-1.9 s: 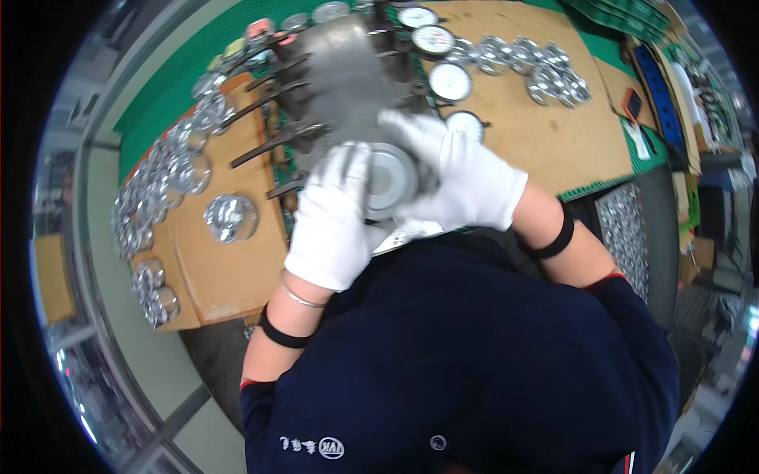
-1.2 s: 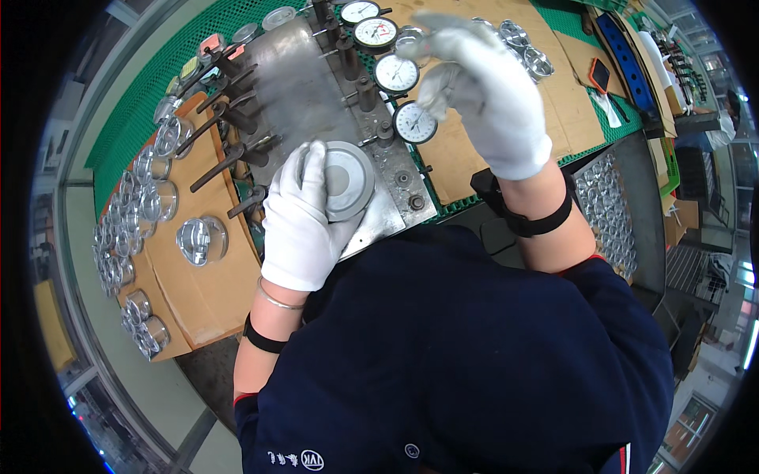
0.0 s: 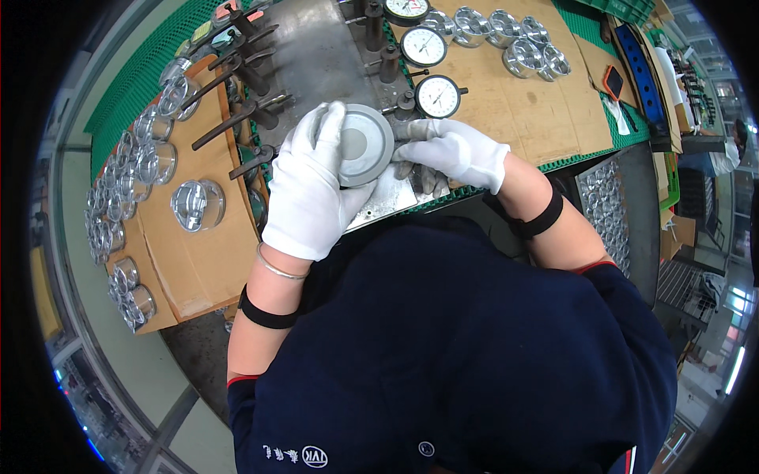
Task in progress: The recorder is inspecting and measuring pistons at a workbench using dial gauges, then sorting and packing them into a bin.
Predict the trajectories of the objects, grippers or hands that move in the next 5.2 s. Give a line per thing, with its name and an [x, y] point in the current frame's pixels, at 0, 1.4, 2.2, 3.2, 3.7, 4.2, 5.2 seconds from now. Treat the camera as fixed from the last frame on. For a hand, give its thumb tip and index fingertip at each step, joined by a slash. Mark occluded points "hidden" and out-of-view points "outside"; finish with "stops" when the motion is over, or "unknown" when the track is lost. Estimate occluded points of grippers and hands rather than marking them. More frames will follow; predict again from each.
silver piston: [359, 145] [358, 142] [349, 118] [532, 57] [490, 59] [492, 52] [492, 52]
silver piston: [197, 205] [197, 205] [197, 205] [198, 199] [200, 210] [309, 189] [348, 120]
left hand: [366, 173]/[342, 98] [377, 181]/[348, 103] [342, 155]/[340, 75] [212, 211]/[191, 192] [219, 221]/[201, 206] [243, 193]/[265, 181] [352, 151]/[340, 79]
right hand: [398, 153]/[383, 149] [398, 195]/[398, 161] [386, 189]/[391, 139] [538, 70]/[529, 64] [508, 61]/[503, 61] [368, 242]/[341, 123] [387, 186]/[388, 132]

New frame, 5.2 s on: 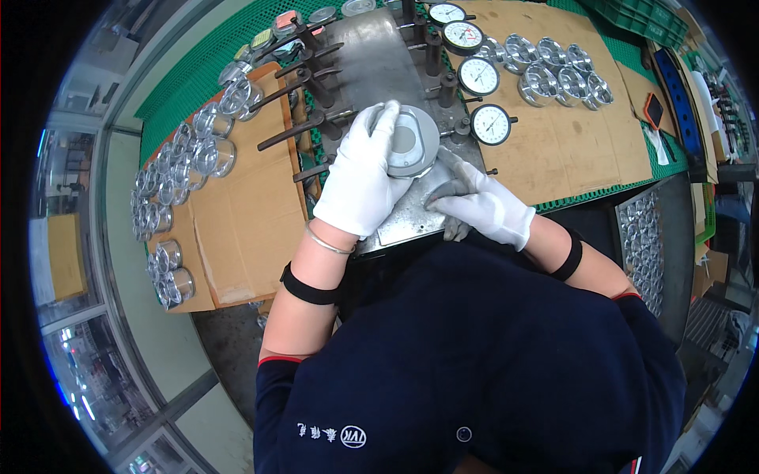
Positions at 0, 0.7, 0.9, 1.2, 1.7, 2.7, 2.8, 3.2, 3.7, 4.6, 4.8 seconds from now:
silver piston: [406, 141] [422, 168] [542, 163] [558, 105] hidden hidden hidden hidden hidden hidden hidden
silver piston: [215, 155] [215, 155] [215, 155] [215, 155] [224, 158] [255, 152] [256, 175] [273, 251] [258, 257] [417, 195] [418, 192]
silver piston: [241, 98] [241, 98] [241, 98] [241, 98] [241, 98] [246, 111] [250, 128] [266, 200] [258, 204] stops
silver piston: [212, 122] [212, 122] [212, 122] [212, 122] [218, 121] [222, 147] [222, 164] [236, 229] [231, 234] stops
left hand: [406, 170]/[399, 102] [422, 178]/[402, 128] [363, 157]/[350, 124] [221, 158]/[210, 144] [220, 144]/[220, 135] [255, 139]/[253, 120] [256, 161]/[257, 142] [271, 234]/[271, 211] [295, 238]/[283, 243] [401, 215]/[378, 162] [425, 213]/[406, 147]
right hand: [437, 205]/[440, 154] [441, 203]/[456, 127] [552, 130]/[527, 108] [568, 120]/[562, 124] [534, 103]/[528, 102] [579, 151]/[580, 140] [589, 143]/[590, 134] [572, 87]/[566, 65] [555, 81]/[544, 58] [441, 207]/[422, 128] [423, 219]/[405, 130]

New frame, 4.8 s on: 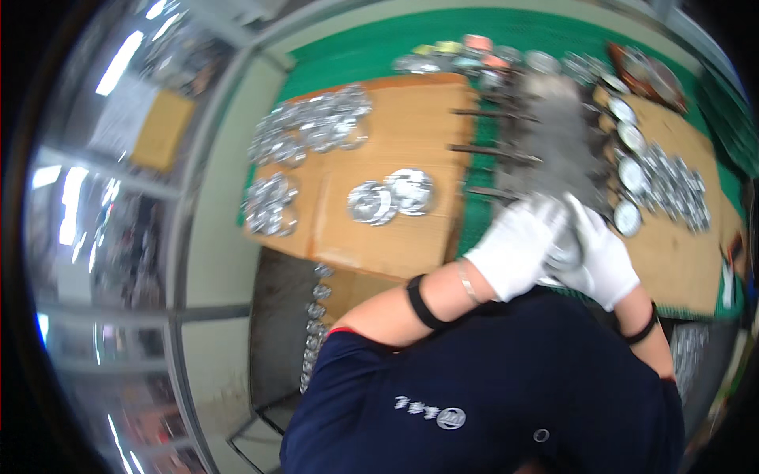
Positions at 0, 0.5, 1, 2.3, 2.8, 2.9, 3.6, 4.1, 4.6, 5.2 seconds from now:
silver piston: [561, 246] [567, 211] [566, 200] [694, 253] [700, 251] stops
silver piston: [409, 192] [409, 192] [409, 192] [409, 194] [460, 204] [532, 227] [561, 227] [568, 203] [567, 203] [683, 256]
left hand: [554, 266]/[565, 208] [551, 235]/[571, 174] [547, 222]/[572, 165] [432, 199]/[420, 192] [464, 212]/[471, 189] [523, 210]/[529, 208] [546, 257]/[558, 191] [550, 224]/[573, 168] [550, 224]/[571, 166] [524, 223]/[518, 186]
right hand: [549, 270]/[570, 194] [559, 266]/[574, 231] [559, 263]/[572, 227] [695, 255]/[690, 246] [674, 201]/[675, 182] [596, 236]/[612, 177] [565, 270]/[583, 215] [554, 269]/[572, 227] [556, 265]/[575, 227] [677, 258]/[670, 245]

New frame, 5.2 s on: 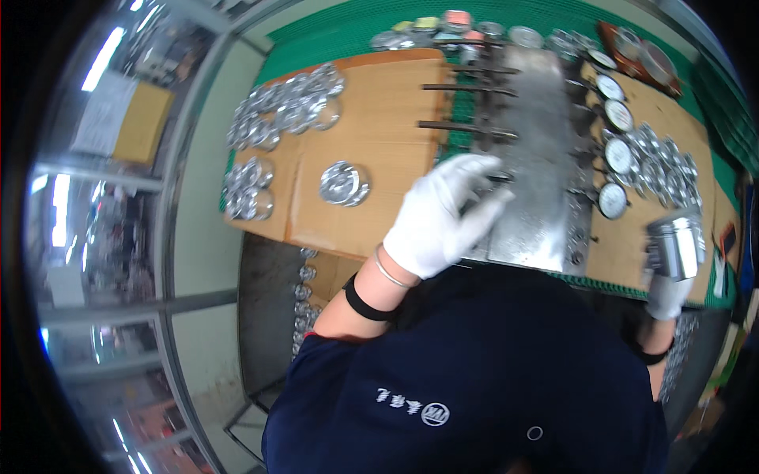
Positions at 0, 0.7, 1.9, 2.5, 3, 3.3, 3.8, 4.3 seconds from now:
silver piston: [674, 245] [669, 222] [670, 226] [670, 226] [670, 226] [670, 226] hidden hidden
silver piston: [344, 184] [345, 183] [371, 213] [371, 213] [371, 213] [374, 209] [381, 207] [393, 238]
silver piston: [321, 113] [321, 113] [333, 115] [374, 139] [404, 155] [397, 153] stops
silver piston: [327, 82] [327, 82] [332, 79] [372, 97] [407, 114] stops
silver piston: [270, 96] [270, 96] [297, 86] [331, 97] [364, 107] stops
silver piston: [265, 127] [265, 127] hidden [336, 142] [349, 145] [358, 148] stops
left hand: [500, 204]/[493, 165] [372, 181]/[356, 176] [316, 104]/[322, 93] [355, 122]/[357, 110] [392, 137]/[379, 109] [380, 189]/[367, 179] [406, 194]/[395, 204] [398, 205]/[398, 228]
right hand: [667, 245]/[660, 231] [675, 222]/[669, 222] [655, 371]/[653, 364] [660, 325]/[661, 319] [665, 287]/[669, 278] [681, 244]/[683, 227] [659, 160]/[645, 122] [611, 152]/[595, 112]

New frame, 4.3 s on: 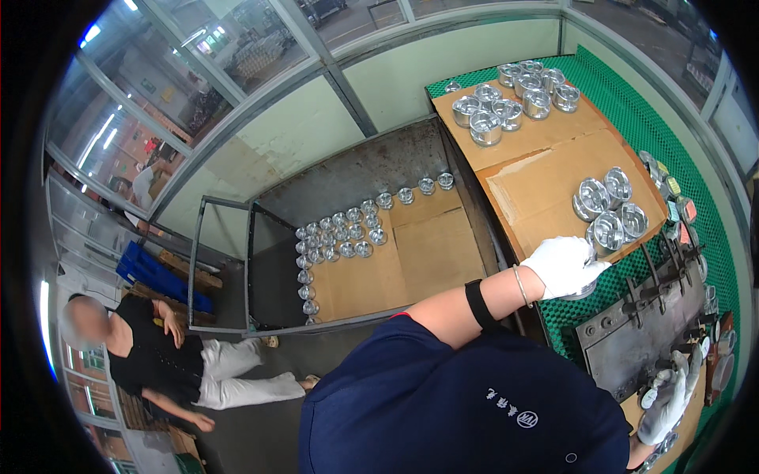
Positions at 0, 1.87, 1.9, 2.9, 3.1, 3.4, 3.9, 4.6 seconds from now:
right hand: [686, 370]/[696, 347] [679, 384]/[691, 360] [678, 387]/[691, 364] [679, 384]/[682, 363] [677, 385]/[680, 364] [681, 377]/[687, 354] [680, 382]/[694, 358] [681, 382]/[693, 358]

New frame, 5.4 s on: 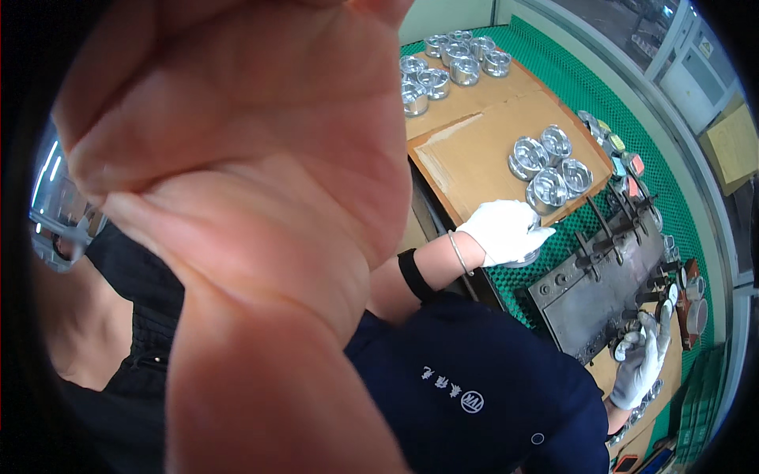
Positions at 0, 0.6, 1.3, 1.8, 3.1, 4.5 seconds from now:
silver piston: [518, 244] [524, 244] [554, 231] [619, 302] [632, 310] [631, 416]
left hand: [554, 233]/[520, 244] [557, 238]/[525, 243] [526, 226]/[554, 215] [595, 278]/[590, 284] [589, 309]/[633, 292] [588, 202]/[595, 190]
right hand: [654, 334]/[663, 310] [653, 334]/[662, 311] [645, 338]/[654, 313] [541, 334]/[608, 286] [571, 338]/[589, 330] [624, 427]/[631, 415]

